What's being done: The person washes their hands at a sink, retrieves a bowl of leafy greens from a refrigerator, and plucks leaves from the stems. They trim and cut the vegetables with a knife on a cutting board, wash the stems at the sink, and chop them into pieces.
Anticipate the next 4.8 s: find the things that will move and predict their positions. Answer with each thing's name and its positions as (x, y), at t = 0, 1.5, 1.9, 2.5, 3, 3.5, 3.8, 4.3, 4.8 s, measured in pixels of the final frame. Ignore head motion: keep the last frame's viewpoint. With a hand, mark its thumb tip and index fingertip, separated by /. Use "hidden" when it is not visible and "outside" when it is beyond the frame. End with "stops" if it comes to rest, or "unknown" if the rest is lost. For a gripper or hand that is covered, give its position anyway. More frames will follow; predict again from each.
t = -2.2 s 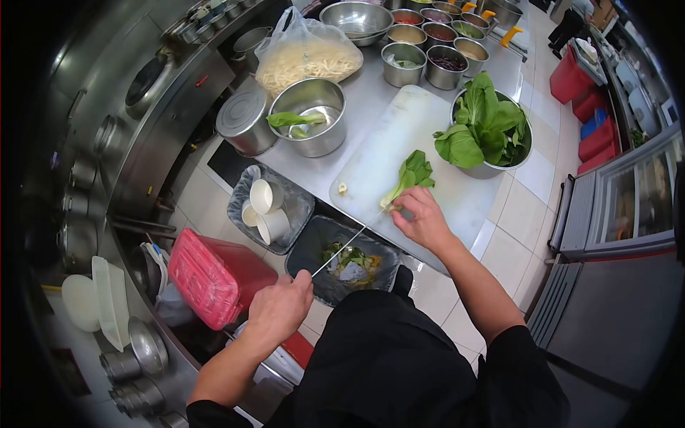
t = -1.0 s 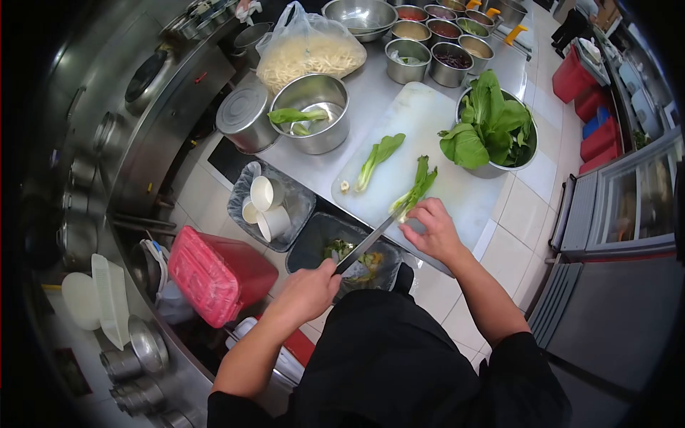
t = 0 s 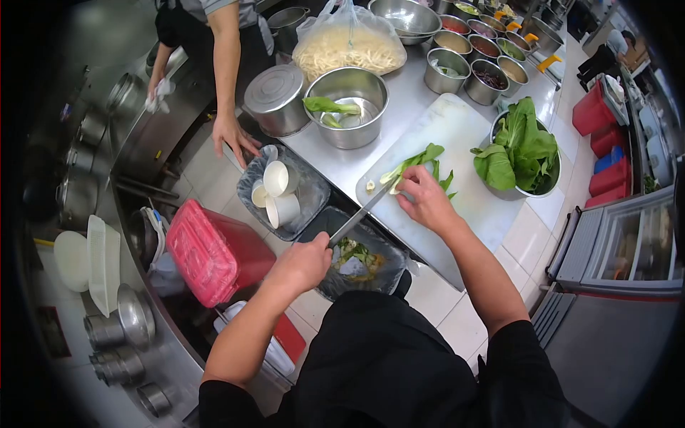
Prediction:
chef's knife with orange handle: (358, 216) (311, 279) (318, 270) (419, 155) (428, 151) (410, 168) stops
bok choy head: (415, 167) (408, 140) (346, 110) (346, 110) (346, 110) hidden hidden hidden hidden
bok choy head: hidden hidden hidden (530, 156) (532, 146) (563, 140) (404, 215) (317, 246) (311, 238)
left hand: (329, 252)/(318, 250) (284, 313)/(282, 304) (288, 311)/(286, 298) (395, 201)/(401, 178) (399, 204)/(405, 175) (415, 174)/(404, 143) (374, 192)/(393, 174) (304, 262)/(294, 238) (308, 276)/(301, 256)
right hand: (401, 198)/(400, 190) (381, 132)/(388, 131) (355, 72)/(384, 60) (549, 178)/(549, 176) (565, 142)/(565, 140) (594, 115)/(591, 99) (444, 182)/(434, 161) (320, 290)/(326, 266) (314, 266)/(315, 243)

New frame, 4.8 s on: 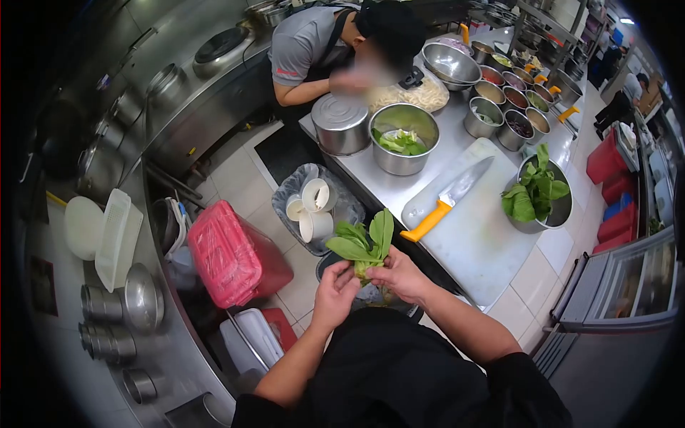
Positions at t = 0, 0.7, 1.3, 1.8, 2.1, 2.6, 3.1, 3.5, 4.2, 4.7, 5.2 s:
bok choy head: (365, 245) (356, 252) (354, 233) (354, 230) (364, 226) (354, 232) (354, 241) (364, 244) (360, 248) (352, 251) (338, 263)
left hand: (357, 278)/(351, 261) (359, 265)/(361, 258) (356, 257)/(359, 262) (359, 251)/(357, 247) (372, 256)/(366, 246) (366, 259)/(361, 252) (357, 261)/(363, 259) (357, 260)/(363, 259) (355, 260)/(362, 256) (357, 259)/(361, 255) (339, 262)/(348, 257)
right hand: (366, 270)/(366, 251) (375, 271)/(373, 267) (363, 263)/(365, 252) (370, 254)/(368, 246) (373, 249)/(367, 249) (368, 250)/(371, 248) (366, 253)/(367, 252) (366, 268)/(367, 261) (362, 263)/(363, 260) (363, 262)/(371, 257) (370, 259)/(369, 266)

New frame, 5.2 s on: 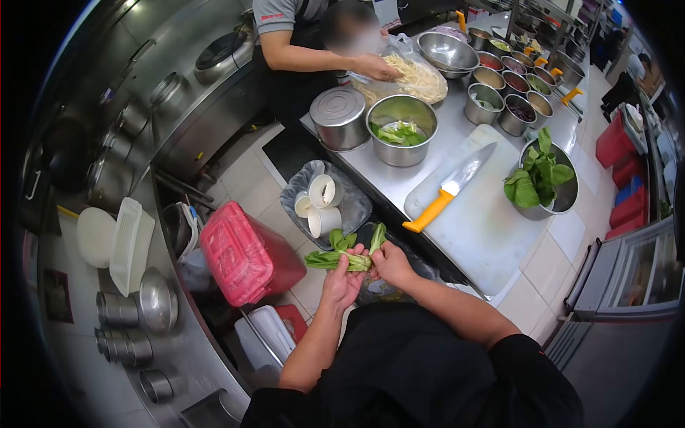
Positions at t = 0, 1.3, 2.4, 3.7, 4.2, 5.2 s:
chef's knife with orange handle: (451, 187) (451, 187) (451, 187) (451, 187) (452, 181) (427, 233)
bok choy head: (342, 257) (347, 257) (259, 339) (477, 221) stops
left hand: (343, 256)/(351, 251) (357, 256)/(362, 262) (255, 333)/(275, 324) (421, 266)/(417, 245) (429, 216)/(434, 195) (389, 261)/(390, 243)
right hand: (374, 251)/(374, 258) (364, 269)/(370, 263) (276, 347)/(262, 327) (476, 230)/(478, 226) (476, 231)/(481, 221) (473, 228)/(478, 220)

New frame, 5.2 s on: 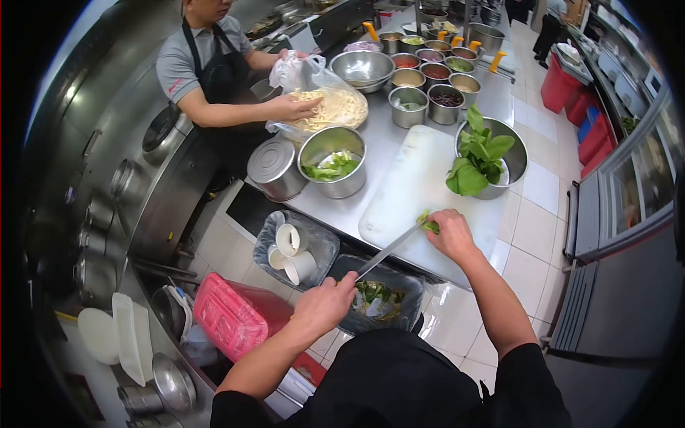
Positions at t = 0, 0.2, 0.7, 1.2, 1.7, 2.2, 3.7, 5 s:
chef's knife with orange handle: (383, 254) (386, 253) (400, 235) (403, 248) (402, 240) (402, 250) (394, 220) outside
bok choy head: (429, 223) (430, 223) (433, 230) (433, 228) (436, 232) (434, 232) (414, 313) (299, 417)
left hand: (354, 292)/(350, 276) (360, 286)/(354, 276) (377, 273)/(372, 261) (376, 291)/(373, 272) (375, 276)/(369, 267) (377, 288)/(372, 275) (375, 227)/(382, 219) outside
right hand: (431, 232)/(432, 222) (432, 231)/(432, 222) (430, 240)/(438, 228) (430, 235)/(437, 226) (438, 239)/(437, 227) (435, 239)/(436, 227) (408, 323)/(413, 307) (275, 411)/(274, 411)

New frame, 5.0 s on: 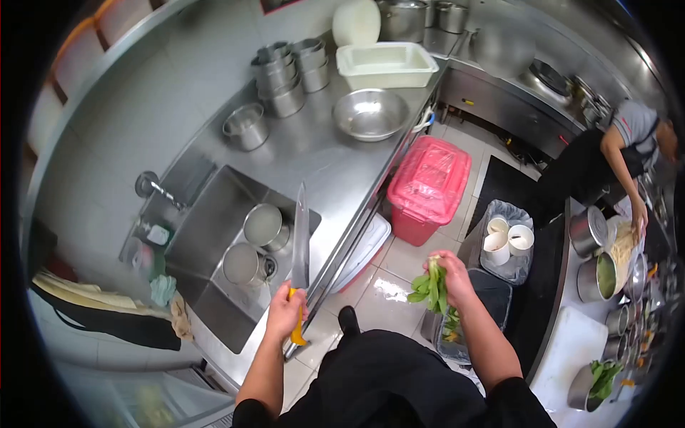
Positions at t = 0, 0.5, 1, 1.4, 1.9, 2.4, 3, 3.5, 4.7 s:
chef's knife with orange handle: (300, 262) (271, 241) (293, 222) (292, 241) (241, 263) (207, 278) (205, 242) (211, 270) (212, 272)
bok choy head: (431, 286) (466, 296) (478, 317) (481, 311) (391, 240) (203, 234) (249, 239) (238, 230) (237, 212)
left hand: (301, 291)/(302, 288) (269, 261)/(270, 260) (293, 249)/(293, 247) (292, 262)/(293, 262) (245, 268)/(247, 268) (220, 297)/(214, 289) (216, 263)/(211, 254) (227, 306)/(218, 293) (227, 306)/(219, 298)
right hand: (439, 260)/(430, 256) (482, 266)/(477, 269) (499, 310)/(493, 307) (501, 303)/(498, 301) (373, 208)/(377, 208) (186, 219)/(188, 199) (220, 236)/(233, 239) (222, 218)/(223, 223) (222, 211)/(222, 206)

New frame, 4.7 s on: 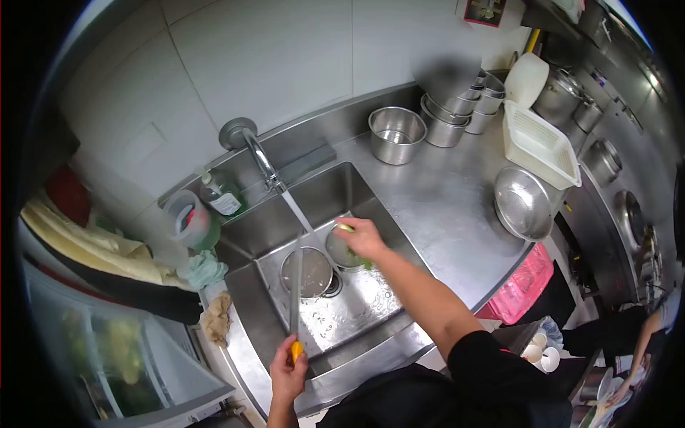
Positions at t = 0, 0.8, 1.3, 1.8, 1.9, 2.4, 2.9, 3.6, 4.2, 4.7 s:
chef's knife with orange handle: (295, 305) (324, 271) (446, 388) outside outside outside outside outside outside outside
bok choy head: (353, 242) (381, 279) (539, 413) outside outside outside outside outside (599, 421) hidden
left hand: (304, 356)/(294, 339) (312, 330)/(309, 310) (459, 375)/(454, 364) outside outside outside outside outside (526, 399)/(530, 388) (537, 418)/(545, 405)
right hand: (336, 232)/(335, 222) (373, 265)/(378, 260) (536, 410)/(542, 407) outside outside outside outside outside (597, 410)/(601, 411) unknown

